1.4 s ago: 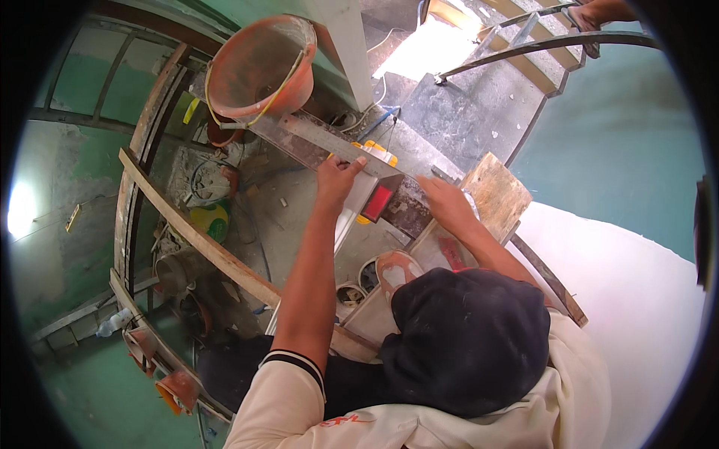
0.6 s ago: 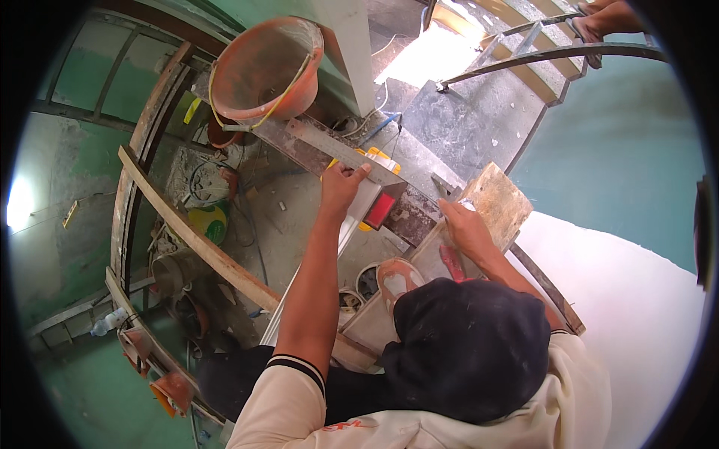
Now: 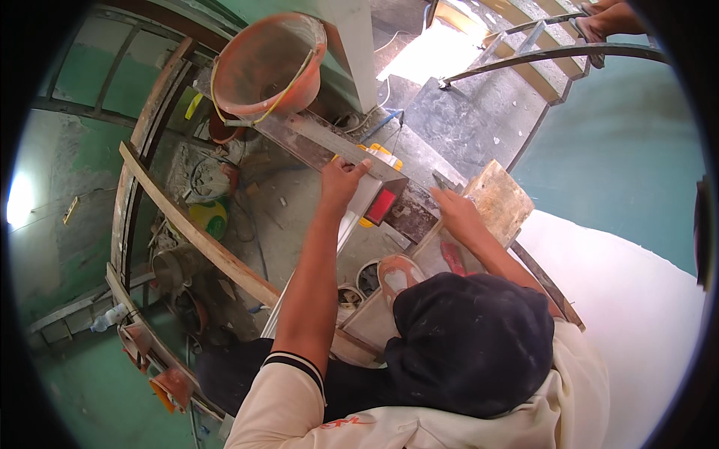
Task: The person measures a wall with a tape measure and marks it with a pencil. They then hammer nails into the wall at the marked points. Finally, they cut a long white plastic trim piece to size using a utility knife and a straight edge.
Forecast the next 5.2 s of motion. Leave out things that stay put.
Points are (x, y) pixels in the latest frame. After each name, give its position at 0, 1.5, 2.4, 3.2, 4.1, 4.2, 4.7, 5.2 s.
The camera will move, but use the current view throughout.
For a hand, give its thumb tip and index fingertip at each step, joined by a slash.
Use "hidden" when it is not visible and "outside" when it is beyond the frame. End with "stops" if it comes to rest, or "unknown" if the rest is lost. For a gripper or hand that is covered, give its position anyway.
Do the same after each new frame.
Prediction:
metal try square with red handle: (351, 153) (346, 153) (462, 131) (461, 133) (443, 136) (432, 139) (329, 179) (205, 346)
thin hacksaw blade: (418, 185) (419, 144) (507, 141) (509, 150) (501, 152) (493, 155) (392, 174) (181, 359)
left hand: (369, 163)/(362, 162) (356, 153)/(352, 162) (374, 164)/(375, 154) (360, 134)/(368, 144) (355, 180)/(363, 164) (332, 183)/(340, 167) (194, 257)/(191, 257) outside
right hand: (444, 208)/(431, 191) (428, 183)/(431, 181) (483, 179)/(481, 181) (484, 187)/(485, 192) (471, 195)/(472, 198) (463, 201)/(464, 201) (377, 236)/(379, 229) (229, 419)/(244, 407)

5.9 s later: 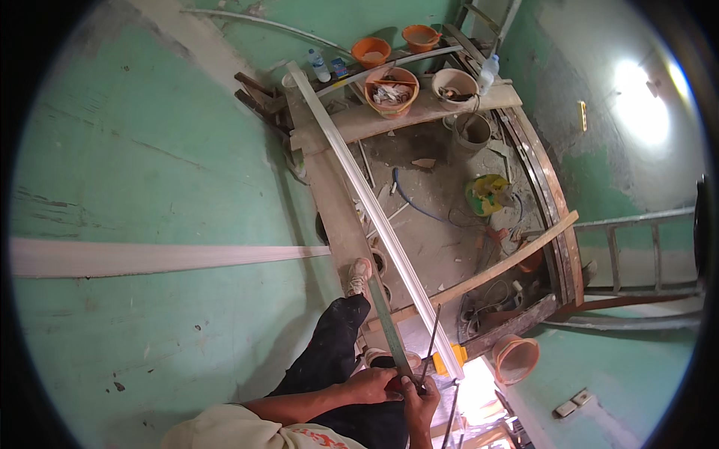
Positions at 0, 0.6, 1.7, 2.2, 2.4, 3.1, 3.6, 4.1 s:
metal try square with red handle: (390, 331) (290, 231) (304, 266) (304, 266) (302, 263) (261, 231) (229, 160) (223, 116)
thin hacksaw blade: (431, 342) (357, 217) hidden (371, 309) (362, 295) (394, 204) (376, 162) (373, 106)
left hand: (401, 398)/(402, 378) (297, 268)/(301, 261) (303, 292)/(301, 284) (305, 291)/(304, 282) (304, 286)/(303, 279) (269, 234)/(264, 245) (240, 159)/(239, 165) (231, 113)/(231, 121)
right hand: (406, 380)/(408, 379) (336, 250)/(341, 256) (356, 334)/(362, 339) (357, 325)/(363, 331) (362, 311)/(367, 318) (382, 219)/(386, 232) (366, 179)/(368, 191) (358, 115)/(356, 131)

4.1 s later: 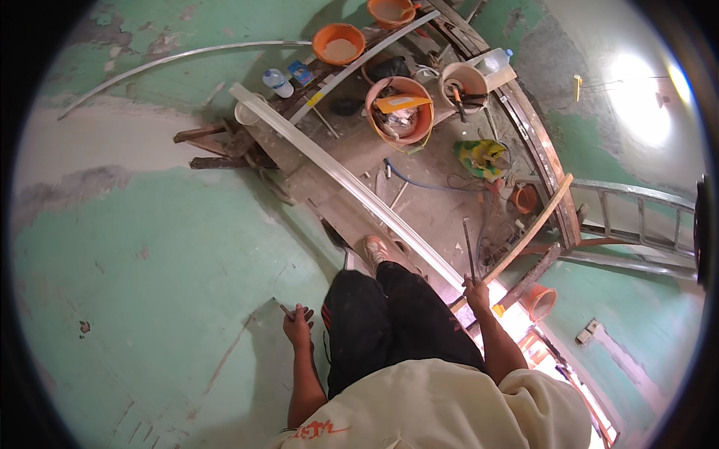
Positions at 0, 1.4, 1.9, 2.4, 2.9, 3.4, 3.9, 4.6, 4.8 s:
metal try square with red handle: (285, 310) (278, 127) (347, 54) (387, 58) (406, 55) (402, 49) (401, 61) (397, 60) (393, 57)
thin hacksaw blade: (469, 249) hidden hidden hidden (437, 67) (438, 58) hidden hidden hidden
orange bucket holding a yellow scraper: (399, 110) (399, 110) (394, 95) (396, 90) (397, 105) stops
beige bucket holding a hammer and tools: (463, 88) (463, 88) (463, 88) (463, 88) (463, 88) (463, 88) (463, 88) (454, 69) (446, 46)
left hand: (298, 305)/(300, 309) (290, 126)/(290, 135) (357, 57)/(355, 61) (397, 67)/(391, 65) (419, 64)/(413, 61) (417, 59)/(412, 55) (418, 70)/(413, 66) (414, 70)/(409, 66) (410, 68)/(405, 66)
right hand: (466, 275)/(464, 287) (415, 103)/(407, 108) (407, 72)/(402, 77) (412, 61)/(405, 70) (447, 72)/(448, 78) (449, 66)/(450, 70) (469, 94)/(469, 98) (455, 72)/(455, 74) (446, 47)/(442, 48)

